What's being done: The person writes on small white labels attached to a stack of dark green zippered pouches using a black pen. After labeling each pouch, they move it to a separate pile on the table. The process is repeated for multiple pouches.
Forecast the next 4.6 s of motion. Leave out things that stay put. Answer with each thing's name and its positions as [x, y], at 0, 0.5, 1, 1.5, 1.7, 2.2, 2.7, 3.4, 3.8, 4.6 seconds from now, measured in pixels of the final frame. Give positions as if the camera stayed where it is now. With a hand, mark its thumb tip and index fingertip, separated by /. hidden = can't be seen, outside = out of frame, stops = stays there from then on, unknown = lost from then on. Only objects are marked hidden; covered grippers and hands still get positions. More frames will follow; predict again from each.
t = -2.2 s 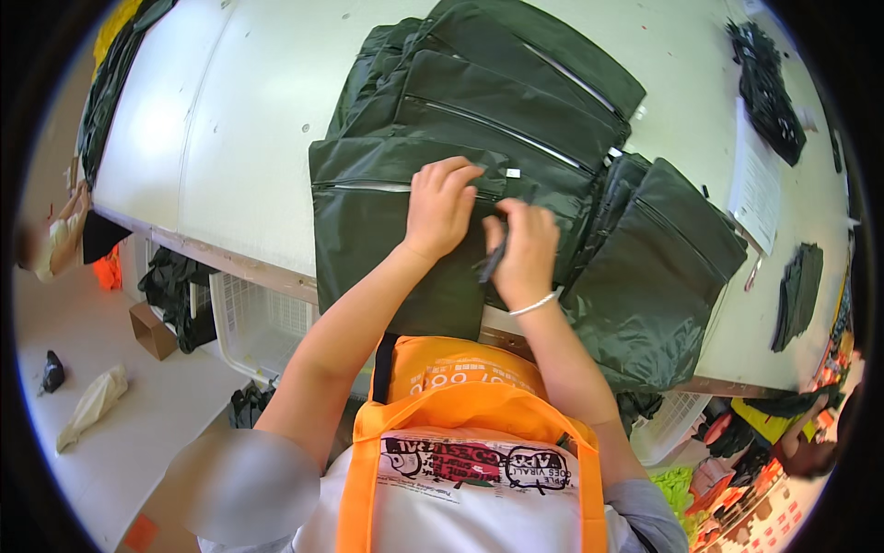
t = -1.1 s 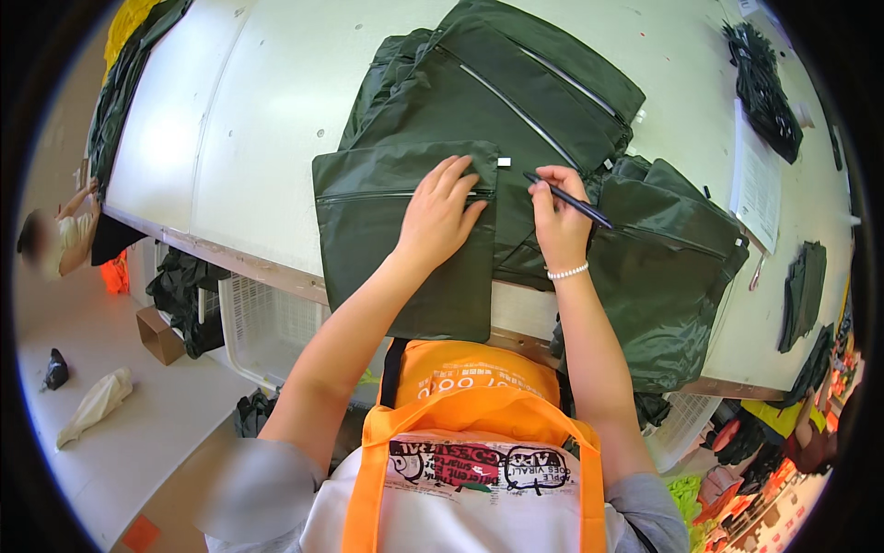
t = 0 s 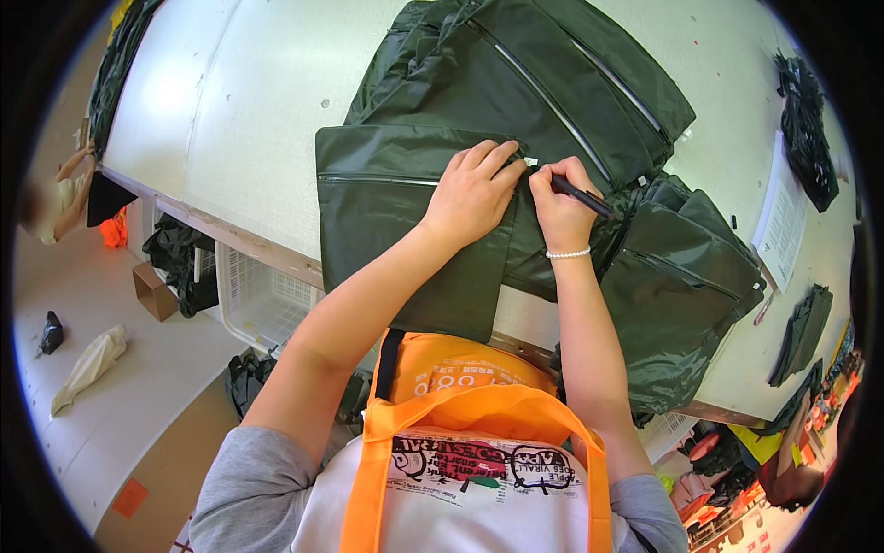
black pen: [576, 192] [523, 279] [706, 327] [736, 323] [607, 223] [600, 220] [606, 244] [577, 227] [566, 238] [515, 283]
dark green zippered pouch: [413, 229] [486, 239] [655, 306] [682, 299] [691, 307] stops
dark green zippered pouch: [511, 119] [511, 119] [511, 119] [511, 119] [499, 154] [496, 209] [477, 231] [410, 284] stops
large stack of dark green pouches: [504, 118] [504, 118] [504, 118] [504, 118] [518, 143] [499, 185] [487, 198] [491, 174] stops
small stack of dark green pouches: [666, 290] [666, 290] [661, 298] [678, 287] [684, 296] stops
left hand: [511, 183]/[521, 163] [464, 163]/[482, 140] [598, 322]/[584, 275] [476, 71]/[448, 45] [434, 62]/[377, 69] [416, 202]/[369, 162] [571, 219]/[588, 167] [508, 235]/[517, 203] [504, 233]/[512, 206] [492, 209]/[497, 191]
right hand: [544, 166]/[550, 172] [545, 255]/[550, 233] [710, 316]/[720, 316] [737, 301]/[752, 305] [591, 211]/[622, 203] [575, 208]/[607, 207] [592, 227]/[614, 214] [542, 208]/[550, 209] [534, 212]/[541, 218] [511, 253]/[524, 241]

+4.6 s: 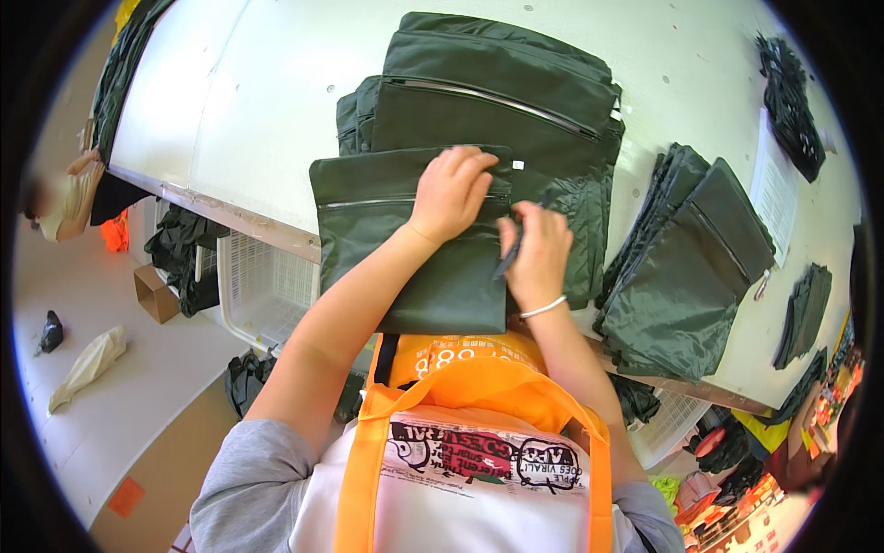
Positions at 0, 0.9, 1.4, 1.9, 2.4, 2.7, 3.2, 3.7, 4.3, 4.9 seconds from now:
black pen: [512, 249] [731, 291] [585, 182] [576, 184] [546, 223] [595, 288] [720, 299] [581, 181] [571, 190] [569, 190]
dark green zippered pouch: [412, 246] [659, 280] [669, 286] [669, 286] [669, 286] [669, 286] hidden hidden hidden hidden
dark green zippered pouch: [486, 131] [428, 233] [426, 239] [426, 236] [425, 236] [513, 220] [679, 292] stops
dark green zippered pouch: hidden [493, 113] [493, 113] [493, 113] [493, 113] [493, 113] [451, 198] [420, 237] stops
left hand: [488, 177]/[493, 160] [518, 208]/[519, 161] [525, 186]/[532, 154] [521, 184]/[531, 154] [516, 176]/[517, 146] [512, 127]/[516, 96] [543, 201]/[545, 149] [514, 194]/[522, 166] stops
right hand: [508, 219]/[520, 208] [742, 258]/[749, 244] [552, 158]/[557, 158] [546, 160]/[554, 163] [542, 185]/[544, 179] [604, 241]/[610, 241] [726, 279]/[740, 269] [546, 166]/[553, 167] [542, 168]/[550, 176] [540, 169]/[549, 177]

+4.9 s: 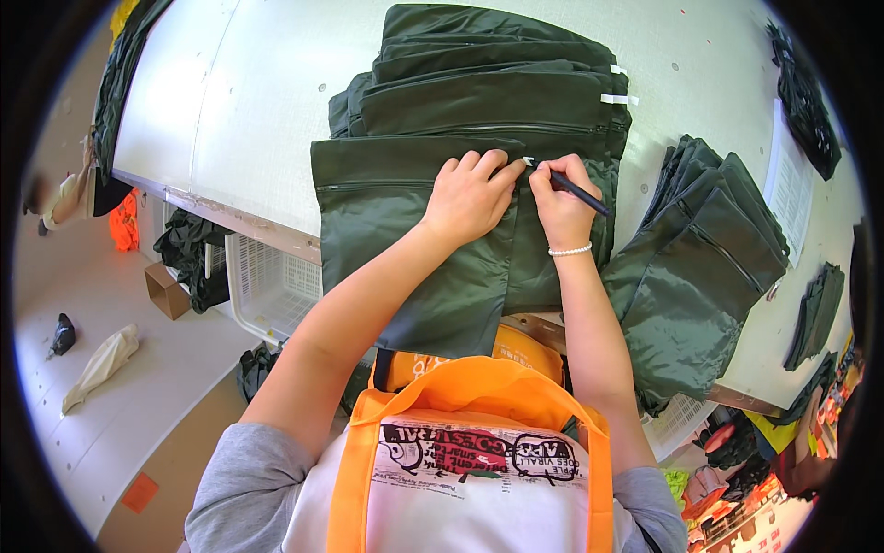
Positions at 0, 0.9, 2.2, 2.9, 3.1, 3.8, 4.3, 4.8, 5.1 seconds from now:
black pen: [570, 187] [513, 267] [592, 158] [576, 145] [573, 144] [513, 208] [502, 217] [508, 221] [502, 225]
dark green zippered pouch: [417, 243] [431, 231] [691, 283] stops
dark green zippered pouch: [486, 113] [486, 113] [428, 224] [424, 209] stops
left hand: [508, 186]/[521, 165] [499, 145]/[509, 121] [522, 158]/[524, 120] [513, 145]/[522, 111] [512, 145]/[522, 111] [496, 138]/[501, 102] [478, 112]/[472, 79] [455, 97]/[452, 70] [442, 95]/[441, 67]
right hand: [540, 164]/[549, 173] [528, 228]/[531, 213] [554, 130]/[561, 128] [540, 116]/[547, 119] [539, 116]/[546, 120] [519, 165]/[523, 153] [510, 196]/[513, 188] [505, 200]/[507, 193] [513, 204]/[512, 195]

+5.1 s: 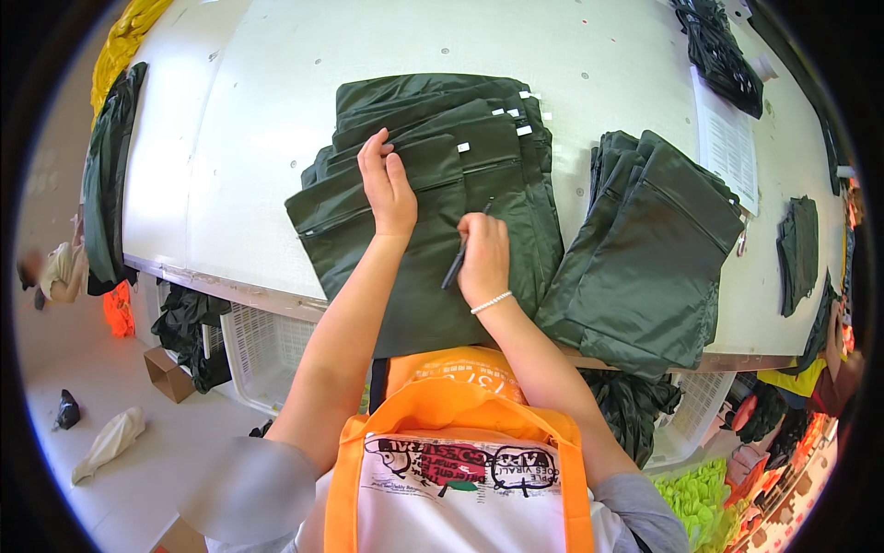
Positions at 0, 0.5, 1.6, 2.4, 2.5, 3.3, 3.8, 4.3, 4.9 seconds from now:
black pen: [460, 256] [729, 308] [510, 214] [486, 266] [460, 272] [718, 284] [534, 214] [523, 221] [513, 263]
dark green zippered pouch: [391, 254] [648, 264] [634, 277] [634, 277] [634, 277] hidden hidden hidden hidden
dark green zippered pouch: [495, 177] [428, 229] [378, 280] [378, 278] [378, 277] [658, 268] [652, 273] stops
dark green zippered pouch: hidden hidden [424, 164] [424, 164] [424, 164] [401, 256] [396, 275] stops
left hand: [389, 156]/[384, 133] [523, 189]/[500, 142] [459, 230]/[465, 206] [450, 221]/[450, 199] [436, 208]/[435, 190] [489, 226]/[468, 178] [471, 231]/[480, 205] [473, 232]/[481, 207] [467, 225]/[470, 202]
right hand: [466, 236]/[463, 228] [731, 286]/[737, 287] [480, 201]/[489, 207] [477, 228]/[479, 219] [454, 253]/[461, 238] [721, 262]/[732, 251] [503, 199]/[507, 197] [496, 204]/[503, 209] [498, 225]/[501, 218]

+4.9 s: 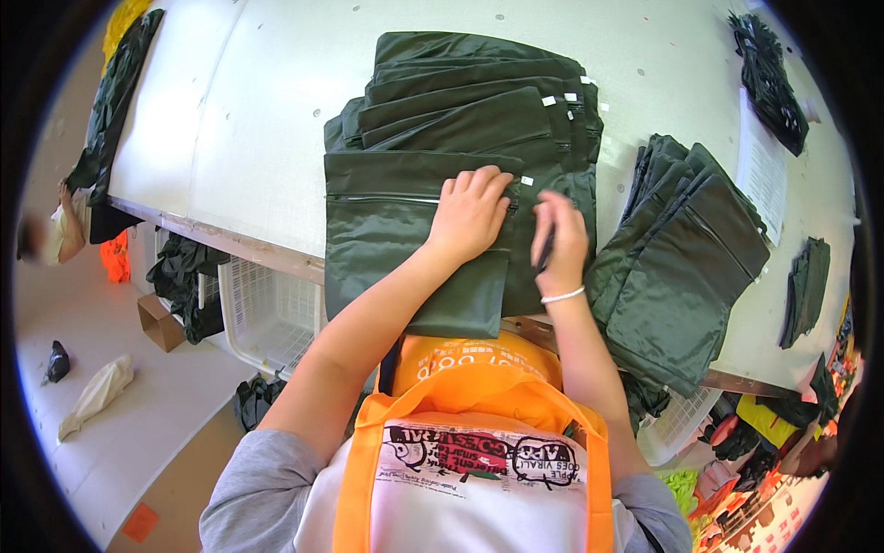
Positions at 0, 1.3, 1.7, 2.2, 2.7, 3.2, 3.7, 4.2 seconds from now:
black pen: [546, 249] [581, 211] [562, 202] [557, 204] [555, 237] [686, 327] [664, 273] [531, 198]
dark green zippered pouch: [416, 246] [677, 299] [677, 299] [677, 299] [677, 299] hidden hidden hidden
dark green zippered pouch: [477, 134] [415, 256] [417, 250] [418, 248] [417, 248] [574, 247] [683, 292] [683, 292]
dark green zippered pouch: hidden [465, 144] [465, 144] [465, 144] [465, 144] [465, 144] [423, 242] [422, 247]
left hand: [502, 201]/[509, 177] [502, 215]/[503, 190] [505, 201]/[512, 181] [502, 200]/[511, 183] [497, 191]/[503, 179] [523, 155]/[521, 123] [507, 237]/[504, 189] [507, 208]/[514, 178]
right hand: [537, 207]/[541, 200] [549, 189]/[553, 188] [532, 180]/[539, 188] [528, 183]/[535, 189] [532, 206]/[538, 199] [681, 283]/[692, 286] [662, 238]/[670, 228] [526, 174]/[537, 165]

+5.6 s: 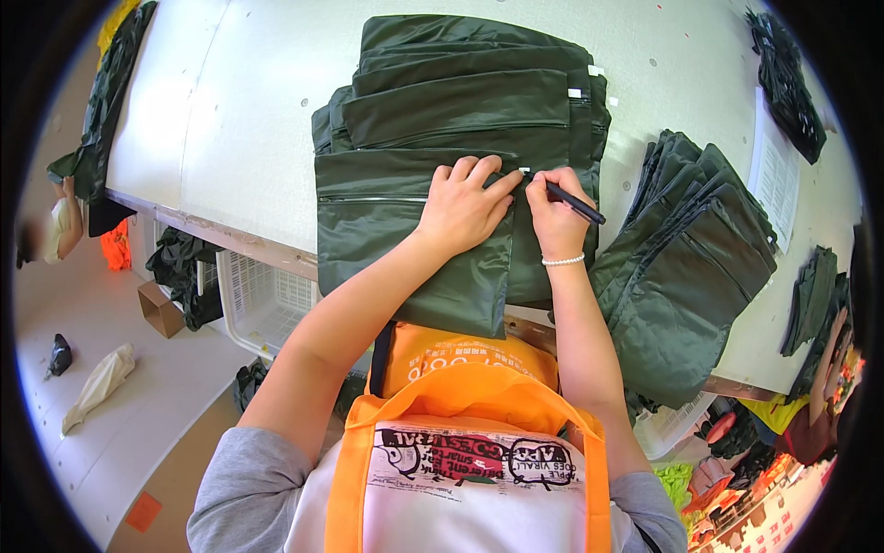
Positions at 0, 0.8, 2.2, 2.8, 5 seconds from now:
black pen: [568, 198] [528, 296] [560, 190] [573, 201] [568, 204]
dark green zippered pouch: [414, 243] [462, 230] [677, 288] [677, 288] hidden
dark green zippered pouch: [463, 131] [463, 131] [411, 242] [410, 241] [681, 300]
dark green zippered pouch: hidden hidden [472, 125] [472, 125] [412, 247]
left hand: [506, 199]/[518, 174] [471, 145]/[481, 118] [503, 194]/[511, 169] [501, 192]/[509, 168] [507, 218]/[509, 187]
right hand: [535, 175]/[541, 181] [544, 259]/[552, 249] [532, 169]/[540, 176] [543, 176]/[546, 175] [534, 181]/[542, 192]

